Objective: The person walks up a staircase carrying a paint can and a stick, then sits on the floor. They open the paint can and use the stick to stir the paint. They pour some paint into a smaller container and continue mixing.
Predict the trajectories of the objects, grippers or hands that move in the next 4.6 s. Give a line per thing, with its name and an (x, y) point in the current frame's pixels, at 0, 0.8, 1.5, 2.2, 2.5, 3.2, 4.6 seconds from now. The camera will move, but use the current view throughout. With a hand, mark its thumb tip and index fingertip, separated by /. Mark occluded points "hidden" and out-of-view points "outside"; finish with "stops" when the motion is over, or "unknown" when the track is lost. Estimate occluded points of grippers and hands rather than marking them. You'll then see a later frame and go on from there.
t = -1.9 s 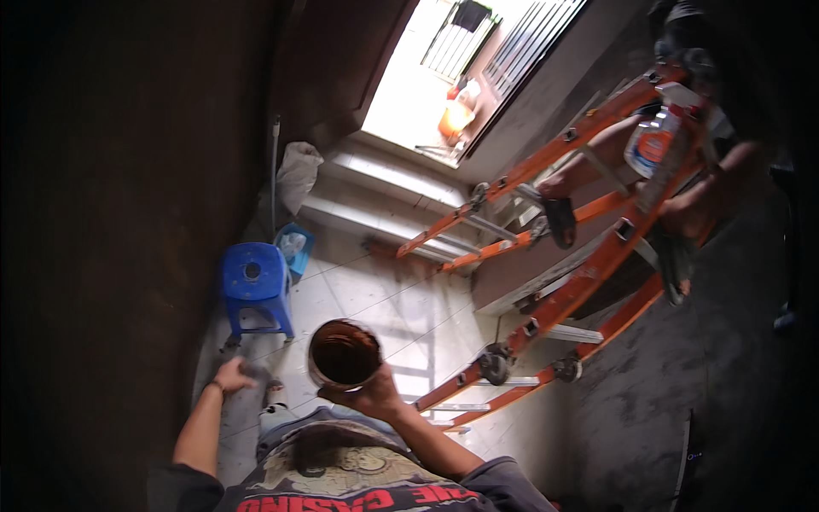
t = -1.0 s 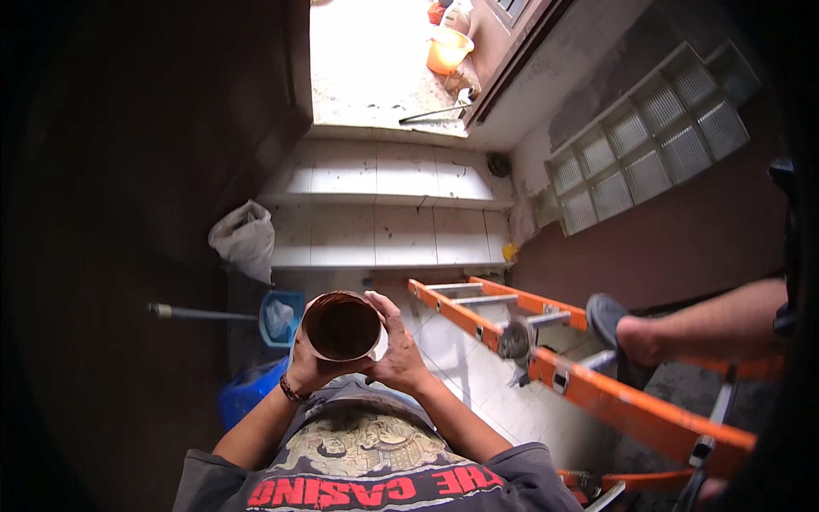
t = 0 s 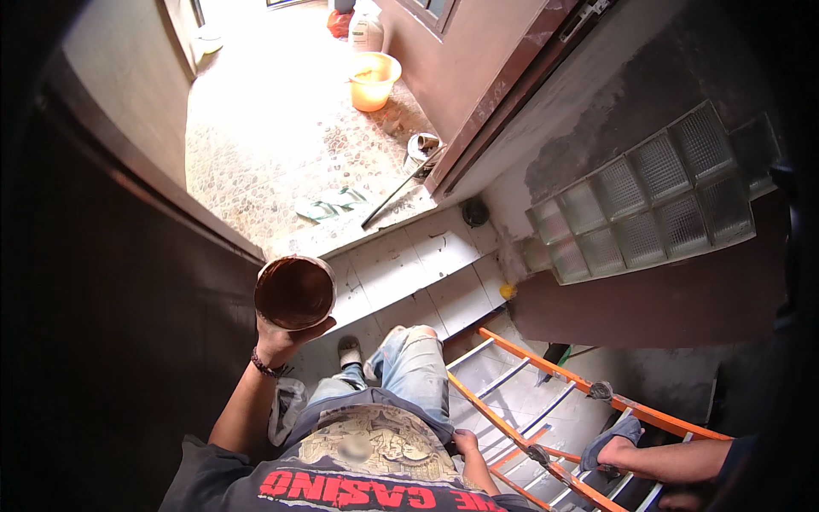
tall brown paint-coated container: (294, 294) (337, 45) (350, 17) (383, 9) (399, 13) (402, 36) (390, 154)
left hand: (332, 325)/(294, 262) (357, 54)/(331, 17) (337, 39)/(353, 32) (304, 83)/(290, 111) (315, 78)/(310, 97) (298, 69)/(289, 83) (357, 107)/(356, 101)
right hand: (447, 435)/(455, 430) (443, 258)/(451, 263) (326, 47)/(356, 44) (373, 45)/(399, 47) (385, 43)/(410, 44) (377, 52)/(403, 58) (377, 157)/(392, 165)

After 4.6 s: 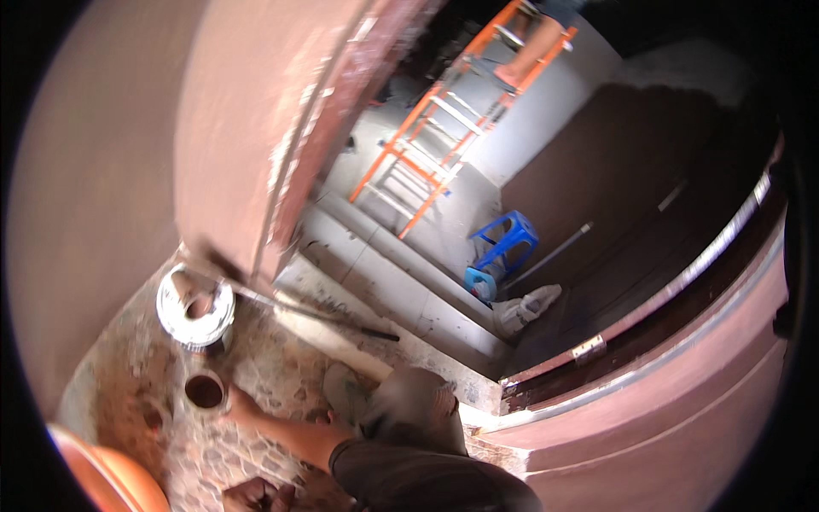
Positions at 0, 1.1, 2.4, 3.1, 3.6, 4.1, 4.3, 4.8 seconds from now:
small paint-stained plastic cup: (193, 296) (191, 292) (190, 284) (187, 383) (159, 406) (115, 394) stops
long metal stirring rod: (294, 306) (294, 306) (294, 306) (294, 306) (294, 306) (265, 289) (261, 292) (256, 283)
left hand: (289, 487)/(277, 506) (254, 472)/(235, 464) (259, 456)/(238, 449) (166, 379)/(156, 369) (137, 413)/(134, 414) (102, 411)/(106, 418) stops
right hand: (222, 416)/(221, 378) (201, 289)/(196, 287) (199, 265)/(200, 267) (176, 360)/(179, 355) (254, 282)/(253, 265) (249, 290)/(265, 287) (236, 297)/(248, 290) (235, 282)/(245, 279)

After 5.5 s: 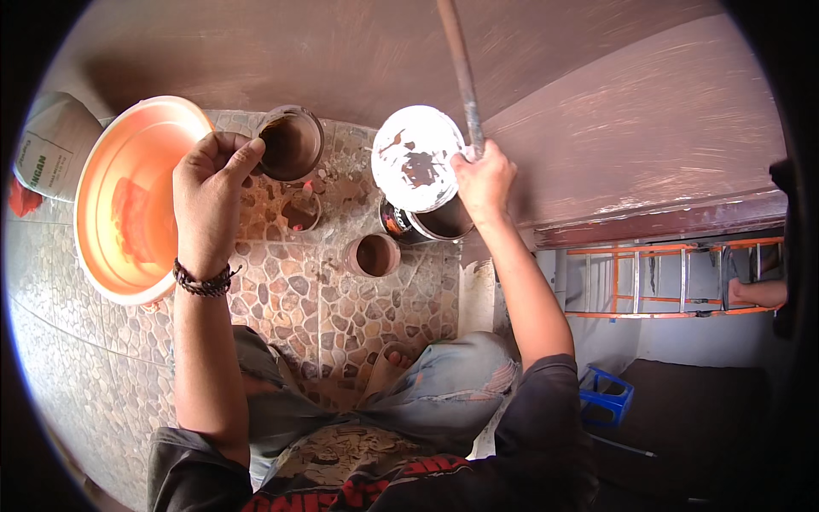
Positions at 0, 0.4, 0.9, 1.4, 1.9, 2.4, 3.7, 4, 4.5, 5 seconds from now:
small paint-stained plastic cup: (288, 143) (275, 143) (271, 139) (284, 145) (288, 155) (295, 155) (312, 154) (308, 155) (309, 145) (306, 168)
long metal stirring rod: (480, 156) (402, 152) (508, 191) (535, 226) (514, 280) (512, 277) (554, 246) (545, 212) (506, 213) (518, 228)
white paint bucket lid: (418, 159) (389, 161) (347, 185) stops
left hand: (259, 146)/(258, 154) (245, 145)/(244, 153) (242, 141)/(241, 149) (255, 146)/(253, 153) (257, 155)/(257, 160) (263, 154)/(264, 161) (282, 152)/(280, 157) (278, 152)/(276, 161) (281, 141)/(279, 151) (279, 161)/(276, 165)
right hand: (458, 157)/(470, 158) (408, 153)/(420, 150) (515, 192)/(526, 197) (529, 232)/(536, 220) (504, 276)/(507, 265) (496, 278)/(508, 259) (526, 250)/(515, 230) (490, 215)/(489, 216) (490, 215)/(482, 213) (491, 220)/(488, 218)

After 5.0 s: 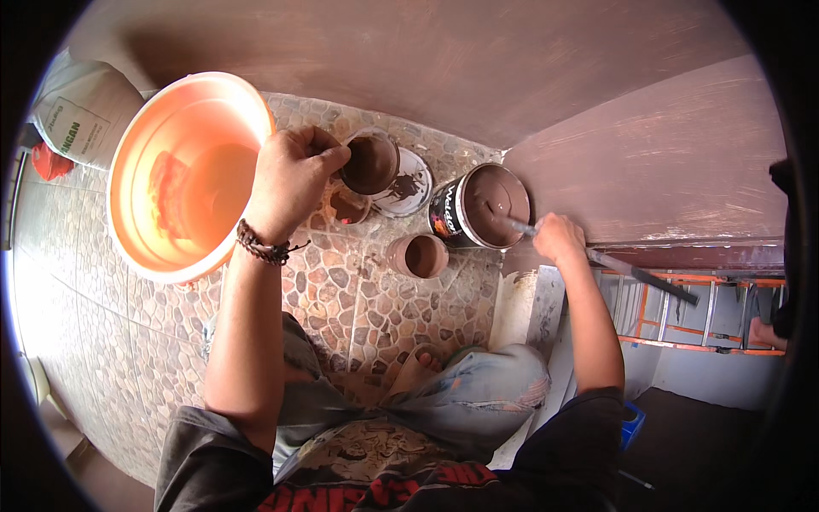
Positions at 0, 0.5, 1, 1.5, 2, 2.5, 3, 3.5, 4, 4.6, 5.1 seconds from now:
small paint-stained plastic cup: (369, 163) (373, 159) (379, 161) (373, 155) (366, 153) (365, 153) (362, 148) (344, 129) (342, 127) (335, 118) (328, 111)
long metal stirring rod: (578, 250) (587, 247) (595, 240) (605, 230) (595, 231) (585, 257) (560, 274) (526, 231) stops
white paint bucket lid: (401, 183) (401, 183) (401, 183) (401, 183) (401, 183) (401, 183) (401, 183) (398, 184) (402, 187) (413, 142) (406, 171)
left hand: (341, 152)/(336, 156) (344, 150)/(340, 156) (348, 152)/(344, 157) (344, 145)/(338, 152) (341, 143)/(337, 147) (336, 144)/(332, 149) (330, 139)/(328, 146) (313, 130)/(309, 139) (314, 128)/(310, 136) (306, 120)/(303, 127) (298, 114)/(296, 123)
right hand: (540, 233)/(537, 230) (531, 232)/(526, 229) (543, 221)/(542, 219) (547, 218)/(544, 215) (529, 226)/(529, 231) (526, 241)/(522, 239) (517, 227)/(521, 214) (413, 171)/(418, 164) (427, 173)/(430, 173) (433, 129)/(434, 126) (432, 180)/(434, 179)

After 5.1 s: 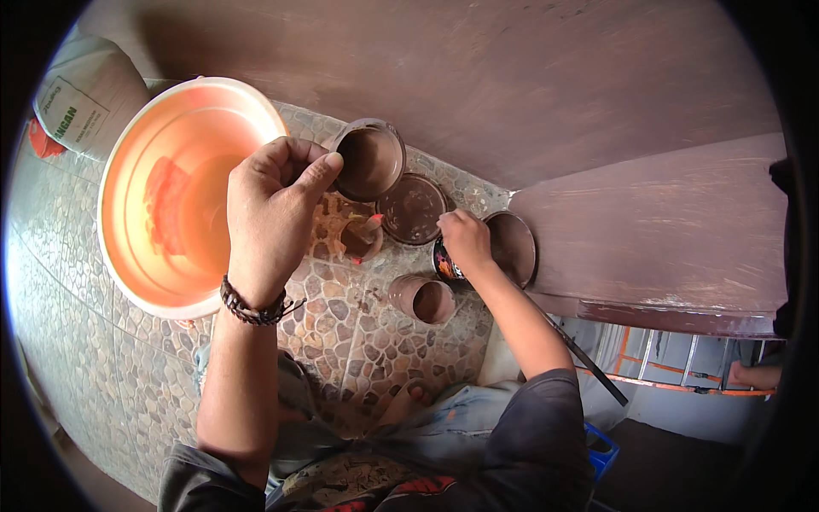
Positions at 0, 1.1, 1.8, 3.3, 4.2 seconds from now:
small paint-stained plastic cup: (367, 160) (393, 205) (422, 230) (439, 238) (423, 226)
long metal stirring rod: (563, 337) (632, 325) (631, 335) (643, 334) (655, 339)
left hand: (333, 158)/(328, 167) (362, 196)/(356, 202) (396, 222)/(389, 226) (408, 224)/(405, 229) (392, 215)/(390, 220)
right hand: (445, 222)/(447, 221) (565, 273)/(562, 278) (568, 265)/(564, 273) (569, 269)/(565, 279) (572, 274)/(570, 285)

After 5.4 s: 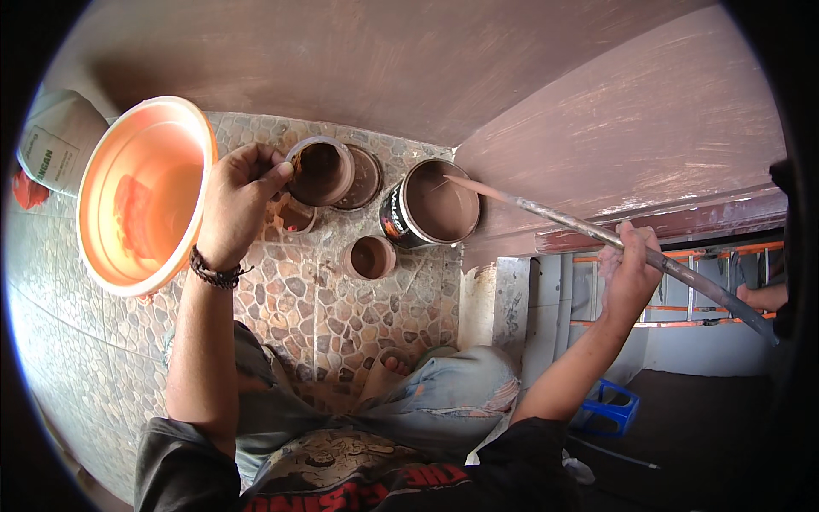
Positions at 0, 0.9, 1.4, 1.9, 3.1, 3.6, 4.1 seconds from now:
small paint-stained plastic cup: (319, 172) (322, 179) (334, 208) (331, 203) (321, 181) (321, 183) (329, 328)
long metal stirring rod: (610, 238) (606, 241) (595, 248) (594, 249) (588, 248) (587, 252) (577, 257)
left hand: (288, 166)/(287, 171) (292, 170)/(291, 177) (306, 197)/(305, 200) (302, 192)/(302, 196) (289, 172)/(289, 181) (290, 175)/(292, 182) (323, 305)/(320, 298)
right hand: (629, 220)/(624, 242) (628, 222)/(622, 247) (605, 228)/(600, 247) (601, 229)/(596, 247) (597, 229)/(590, 245) (603, 237)/(597, 249) (599, 246)/(591, 254)

